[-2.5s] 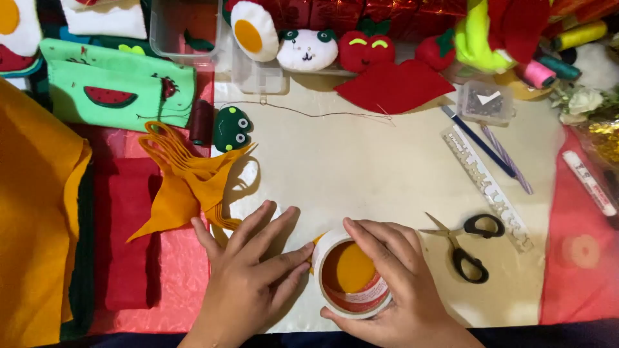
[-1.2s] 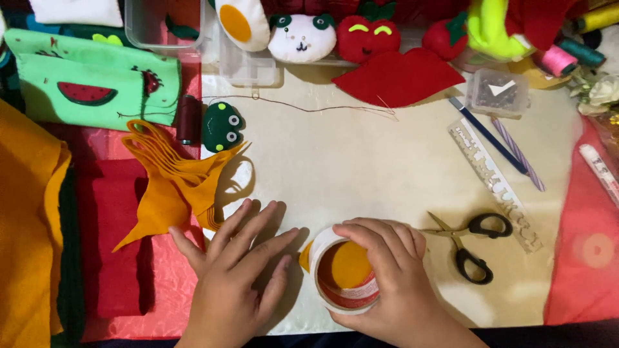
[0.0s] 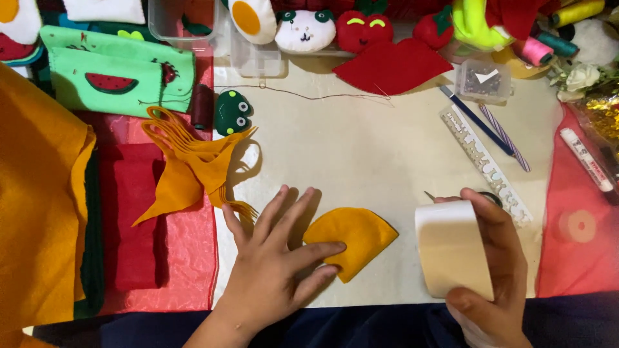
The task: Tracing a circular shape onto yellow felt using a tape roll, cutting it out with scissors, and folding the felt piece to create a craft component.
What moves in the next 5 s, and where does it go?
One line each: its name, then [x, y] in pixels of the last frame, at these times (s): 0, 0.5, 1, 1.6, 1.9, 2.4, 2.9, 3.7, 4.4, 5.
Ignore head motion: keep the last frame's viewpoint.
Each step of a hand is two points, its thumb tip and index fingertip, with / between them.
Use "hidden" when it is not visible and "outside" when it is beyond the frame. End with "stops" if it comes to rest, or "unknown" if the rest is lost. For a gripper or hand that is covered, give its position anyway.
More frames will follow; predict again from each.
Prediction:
white tape roll: [454, 250] [362, 274] [359, 260] [359, 251] [356, 250] [356, 259] [353, 252] [352, 255] [350, 264] [349, 263]
left hand: [336, 267]/[341, 251] [299, 269]/[332, 243] [314, 249]/[319, 232] [311, 247]/[317, 228] stops
right hand: [459, 297]/[471, 194] [323, 312]/[368, 227] [323, 292]/[366, 212] [322, 286]/[366, 201] [320, 284]/[360, 201] [326, 287]/[367, 214] [323, 285]/[364, 205] [323, 279]/[363, 208] [320, 278]/[362, 219] [311, 288]/[367, 218]

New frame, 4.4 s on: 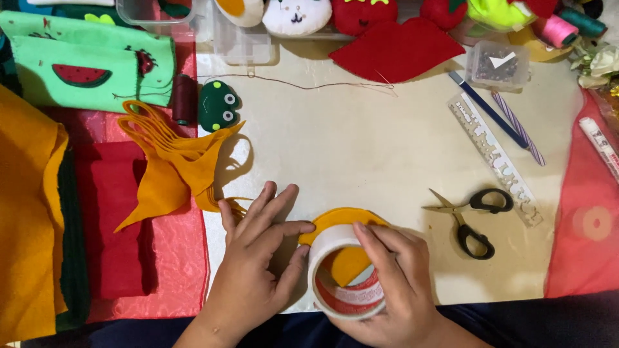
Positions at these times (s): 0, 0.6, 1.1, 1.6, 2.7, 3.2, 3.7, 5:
left hand: [307, 250]/[315, 232] [305, 252]/[315, 234] [304, 251]/[314, 234] [340, 337]/[321, 217] [337, 289]/[335, 231] [330, 295]/[326, 234] [337, 289]/[327, 228] [332, 306]/[330, 239]
right hand: [317, 285]/[362, 224] [307, 296]/[367, 222] [308, 291]/[366, 220] [358, 341]/[418, 219] [351, 295]/[382, 229] [355, 295]/[373, 227] [356, 293]/[374, 224] [354, 309]/[375, 236]

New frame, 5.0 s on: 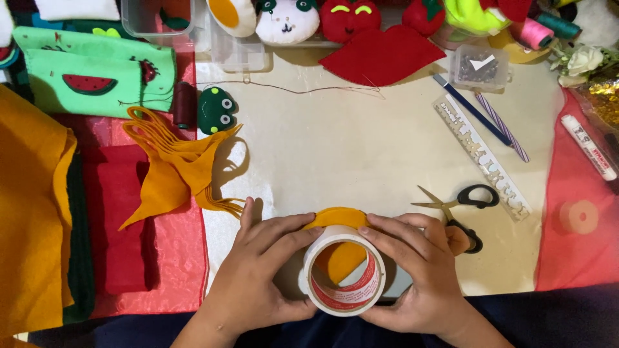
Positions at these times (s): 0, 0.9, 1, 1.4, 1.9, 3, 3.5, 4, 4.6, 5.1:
white tape roll: [342, 271] [343, 262] [344, 263] [331, 264] [326, 267] hidden [348, 281] [391, 272] [480, 183] [480, 183]
round yellow felt cutout: [341, 248] [341, 248] [341, 248] [341, 248] [341, 248] [341, 248] [341, 248] [341, 248] [370, 250] [376, 287]
left hand: [324, 298]/[321, 234] [324, 295]/[321, 226] [322, 293]/[320, 226] [309, 291]/[307, 221] [286, 275]/[287, 217] [375, 269]/[400, 256] [270, 260]/[269, 231] [320, 267]/[299, 218] [341, 266]/[333, 247] [315, 324]/[345, 320]
right hand: [345, 301]/[363, 230] [342, 292]/[366, 226] [342, 317]/[365, 221] [296, 283]/[297, 220] [299, 277]/[290, 219] [315, 279]/[310, 224] [327, 315]/[318, 236] [369, 302]/[411, 222] [413, 258]/[419, 223] [425, 310]/[410, 306]

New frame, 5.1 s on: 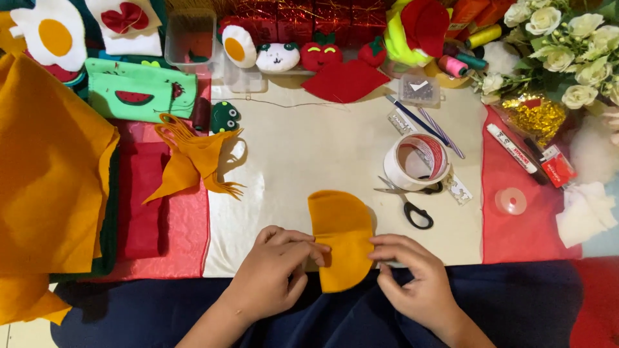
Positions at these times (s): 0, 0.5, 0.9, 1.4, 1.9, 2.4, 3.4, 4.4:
round yellow felt cutout: [341, 240] [339, 234] [329, 229] [325, 229] [323, 226] [323, 225] [304, 241] [307, 219]
left hand: [294, 272]/[317, 264] [336, 250]/[318, 238] [347, 293]/[320, 257] [354, 287]/[325, 263] [349, 275]/[327, 262] [338, 265]/[333, 260] [257, 279]/[250, 288] [256, 232]/[251, 205]
right hand: [383, 264]/[370, 258] [371, 244]/[377, 222] [363, 242]/[366, 220] [353, 251]/[365, 227] [350, 253]/[362, 231] [348, 255]/[362, 232] [354, 258]/[361, 233] [363, 232]/[356, 202]

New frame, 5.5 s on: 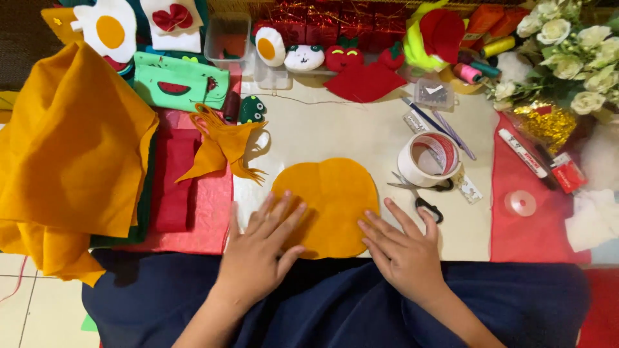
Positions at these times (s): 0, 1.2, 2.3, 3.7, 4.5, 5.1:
round yellow felt cutout: [324, 208] [324, 209] [355, 215] [327, 203] [329, 204] [342, 209]
left hand: [306, 249]/[305, 206] [157, 253]/[156, 250] [315, 190]/[322, 185] [323, 243]/[329, 204] [347, 220]/[354, 179] [306, 194]/[312, 186]
right hand: [365, 237]/[357, 223] [450, 180]/[468, 175] [397, 170]/[418, 140] [348, 240]/[344, 202] [360, 196]/[380, 166] [385, 215]/[413, 194]

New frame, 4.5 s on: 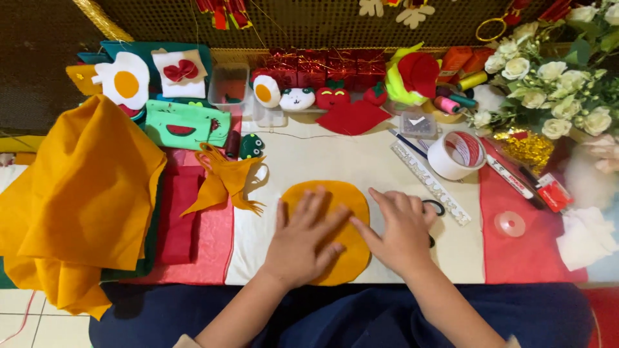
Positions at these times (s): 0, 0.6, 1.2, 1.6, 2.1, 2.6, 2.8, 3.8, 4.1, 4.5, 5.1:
round yellow felt cutout: [324, 230] [334, 234] [334, 229] [326, 252] [328, 245] [362, 286] [355, 265] [326, 238] stops
black-handled scissors: [431, 215] [431, 215] [431, 215] [431, 215] [431, 215] [431, 215] [431, 215] [431, 215] [431, 215] [431, 215] [418, 217]
left hand: [341, 244]/[345, 206] [299, 222]/[305, 214] [280, 215]/[292, 204] [193, 260]/[286, 227] [279, 247]/[285, 213] [346, 271]/[343, 258] [320, 242]/[312, 229] [290, 212]/[286, 193] [346, 249]/[348, 212] [356, 260]/[357, 217] [366, 260]/[356, 201]
right hand: [352, 221]/[369, 191] [374, 239]/[398, 217] [374, 235]/[398, 203] [378, 272]/[397, 194] [374, 259]/[388, 202] [388, 296]/[381, 261] [403, 293]/[427, 204] [362, 232]/[376, 204] [363, 235]/[378, 202] [419, 240]/[427, 219] [426, 249]/[431, 229]

